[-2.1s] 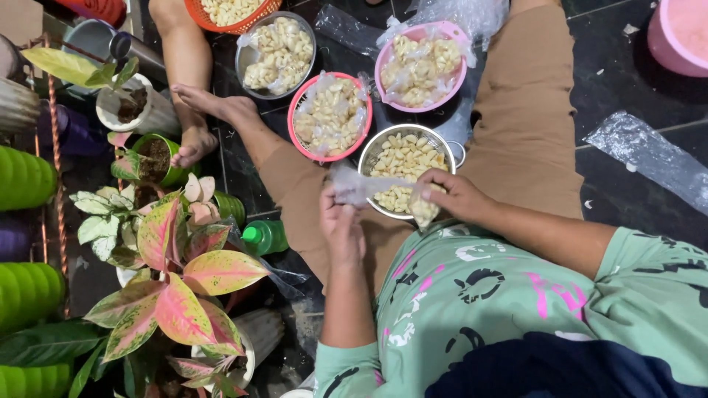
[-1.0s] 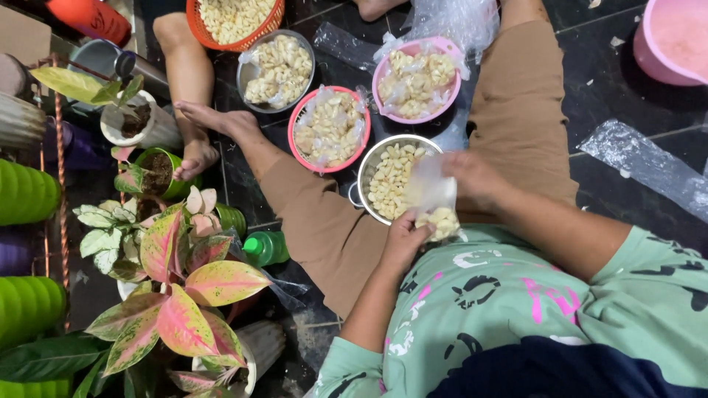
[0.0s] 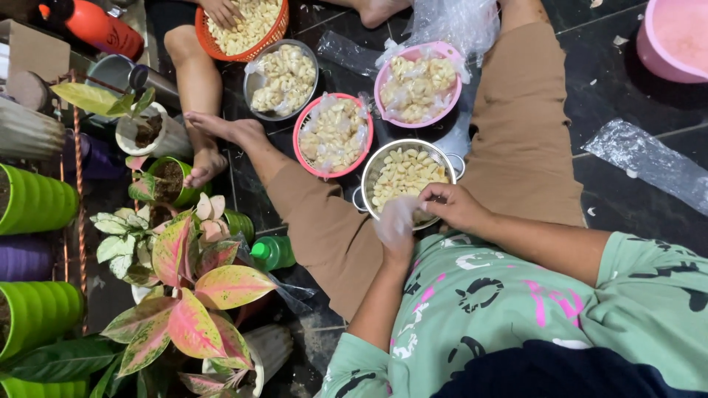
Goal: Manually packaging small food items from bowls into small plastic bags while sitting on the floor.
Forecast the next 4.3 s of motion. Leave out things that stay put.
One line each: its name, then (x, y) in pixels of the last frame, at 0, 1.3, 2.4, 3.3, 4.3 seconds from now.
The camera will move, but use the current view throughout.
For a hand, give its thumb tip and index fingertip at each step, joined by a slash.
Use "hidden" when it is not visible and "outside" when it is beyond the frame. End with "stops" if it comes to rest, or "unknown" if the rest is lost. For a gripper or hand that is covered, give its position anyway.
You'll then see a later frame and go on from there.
clear plastic bag of garlic cloves: (405, 216) (415, 209) (375, 199) (427, 170) (407, 188)
left hand: (408, 202)/(415, 207) (404, 210)/(402, 207) (385, 197)/(392, 192) (374, 205)/(372, 202) (392, 190)/(393, 184)
right hand: (422, 211)/(418, 205) (423, 199)/(417, 193) (453, 226)/(416, 172) (454, 183)/(443, 148) (423, 181)/(417, 177)

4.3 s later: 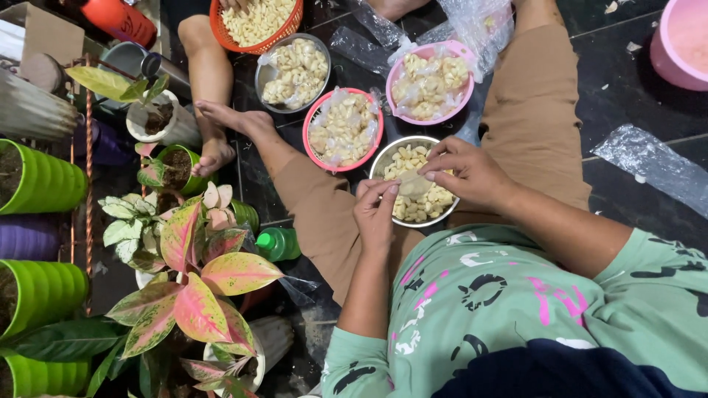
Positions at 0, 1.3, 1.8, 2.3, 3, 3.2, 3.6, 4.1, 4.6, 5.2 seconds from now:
clear plastic bag of garlic cloves: (413, 185) (477, 121) (514, 64) (483, 22) hidden hidden hidden hidden hidden hidden
clear plastic bag of garlic cloves: hidden hidden hidden hidden (434, 99) (431, 155) (436, 226) (427, 215) (448, 207) (446, 197)
left hand: (397, 186)/(399, 180) (404, 194)/(401, 182) (434, 191)/(433, 174) (416, 182)/(413, 164) (426, 193)/(424, 182) (416, 185)/(404, 164) (444, 233)/(440, 208) (434, 224)/(428, 217) (444, 223)/(442, 203) (442, 213)/(434, 209)
right hand: (429, 177)/(423, 173) (477, 102)/(478, 111) (518, 42)/(518, 34) (479, 29)/(488, 2) (428, 106)/(431, 95) (439, 152)/(440, 141) (438, 222)/(443, 214) (479, 154)/(485, 159) (421, 196)/(416, 196) (436, 197)/(435, 188)

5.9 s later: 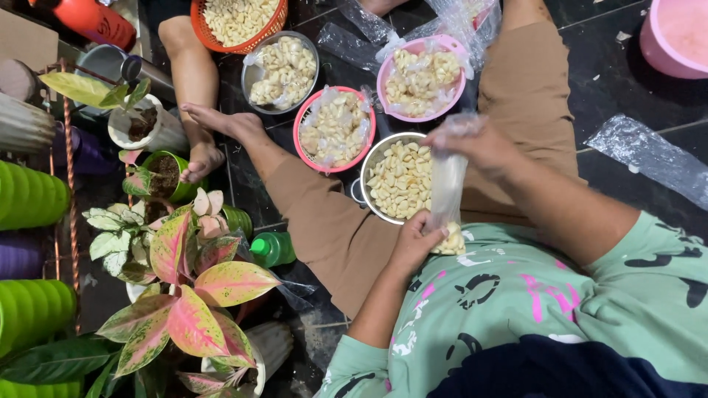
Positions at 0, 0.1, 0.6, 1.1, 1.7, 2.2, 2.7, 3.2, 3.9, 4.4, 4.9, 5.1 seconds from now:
clear plastic bag of garlic cloves: (447, 205) (449, 204) (373, 198) (440, 162) (413, 180) (400, 199) (402, 192) (398, 163) (496, 142) (512, 137) (467, 62) (411, 18)
two-handled metal colander of garlic: (407, 178) (407, 178) (407, 178) (407, 178) (407, 178) (407, 178) (407, 178) (407, 178) (407, 178) (407, 178) (417, 190) (419, 194)
left hand: (448, 232)/(437, 229) (448, 233)/(440, 230) (378, 201)/(387, 188) (328, 205)/(332, 207) (392, 208)/(384, 196) (390, 203)/(393, 202) (389, 202)/(383, 192) (391, 204)/(389, 192) (422, 202)/(410, 171) (424, 209)/(427, 184) (380, 198)/(380, 202) (372, 190)/(371, 200)
right hand: (431, 145)/(427, 138) (444, 129)/(436, 126) (425, 214)/(421, 212) (474, 162)/(485, 136) (429, 185)/(423, 159) (416, 211)/(407, 189) (414, 184)/(413, 180) (417, 142)/(417, 140) (559, 136)/(562, 137) (568, 126)/(571, 128) (509, 58)/(514, 49) (450, 17)/(458, 9)

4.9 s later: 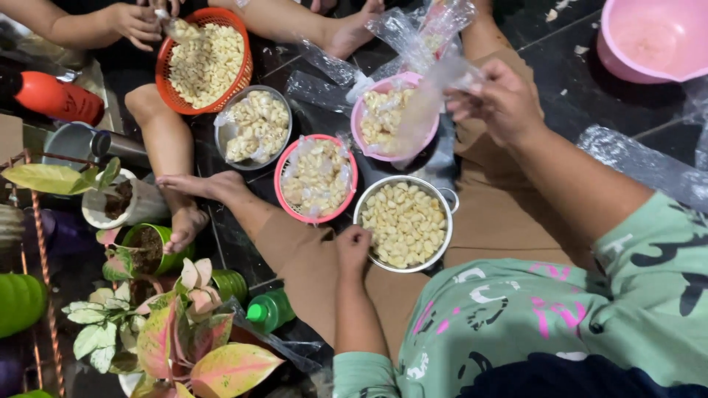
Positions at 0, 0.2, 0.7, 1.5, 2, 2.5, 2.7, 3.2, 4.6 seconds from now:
clear plastic bag of garlic cloves: (434, 97) (369, 61) (352, 55) hidden hidden hidden hidden hidden hidden
two-handled metal colander of garlic: (403, 223) (408, 229) (414, 229) (411, 229) (412, 233) (412, 227) (412, 229) (413, 229) (417, 225)
bunch of empty clear plastic bags: (426, 35) (426, 35) (426, 35) (429, 42) (433, 44) (412, 15) (307, 45) (344, 90) (322, 70)
left hand: (367, 234)/(368, 239) (357, 227)/(358, 238) (367, 230)/(369, 234) (367, 229)/(369, 235) (370, 232)/(371, 239) (373, 227)/(372, 235) (373, 230)/(370, 236) (375, 233)/(371, 240) (381, 229)/(376, 236)
right hand: (476, 89)/(478, 81) (409, 56)/(415, 48) (386, 49)/(389, 33) (427, 93)/(422, 51) (433, 91)/(424, 66) (409, 24)/(410, 16) (339, 58)/(343, 44) (425, 37)/(436, 15) (322, 117)/(319, 115)

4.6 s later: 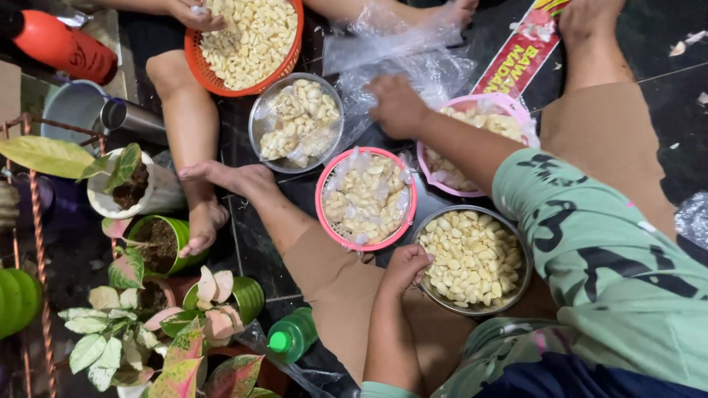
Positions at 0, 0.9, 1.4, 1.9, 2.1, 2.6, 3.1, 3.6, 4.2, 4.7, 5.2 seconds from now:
clear plastic bag of garlic cloves: hidden hidden hidden hidden hidden (374, 203) (474, 318) (480, 347) (469, 313) (483, 322) (407, 319)
two-handled metal colander of garlic: (472, 260) (470, 253) (461, 254) (440, 265) (440, 263) (442, 268) (454, 267) (454, 267) (454, 267) (454, 267) (449, 263)
bunch of empty clear plastic bags: (393, 66) (379, 97) (465, 154) (465, 154) (465, 154) (465, 154) (465, 154) (465, 154) hidden hidden hidden
left hand: (429, 257)/(423, 265) (426, 254)/(422, 259) (437, 259)/(436, 253) (441, 290)/(446, 268) (414, 260)/(412, 245) (388, 214)/(381, 211) (475, 300)/(461, 306) (494, 328)/(484, 323) (477, 323)/(470, 298) (495, 329)/(492, 322) (406, 319)/(424, 311)
right hand: (378, 119)/(373, 115) (406, 96)/(387, 74) (517, 252)/(510, 231) (490, 248)/(478, 218) (484, 240)/(476, 220) (489, 241)/(482, 225) (484, 332)/(490, 311) (501, 343)/(515, 351) (630, 273)/(577, 266) (480, 327)/(474, 318) (502, 257)/(502, 245)

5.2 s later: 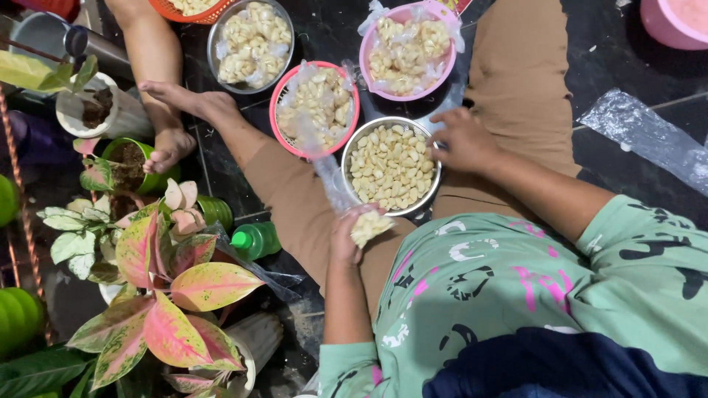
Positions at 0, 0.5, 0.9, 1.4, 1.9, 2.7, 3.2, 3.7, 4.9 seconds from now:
clear plastic bag of garlic cloves: (354, 212) (340, 216) (340, 209) (373, 201) (376, 194) (446, 98) (388, 161) (387, 174) hidden
left hand: (352, 211)/(369, 207) (335, 214)/(359, 207) (337, 210)/(354, 202) (363, 199)/(369, 184) (350, 195)/(362, 184) (347, 191)/(351, 179) (374, 166)/(368, 156) (367, 170)/(369, 168) (592, 254)/(588, 229)
right hand: (433, 155)/(433, 146) (423, 154)/(431, 150) (402, 161)/(402, 159) (401, 201)/(399, 192) (447, 145)/(449, 136) (470, 82)/(473, 62) (389, 170)/(380, 139) (401, 165)/(404, 161) unknown

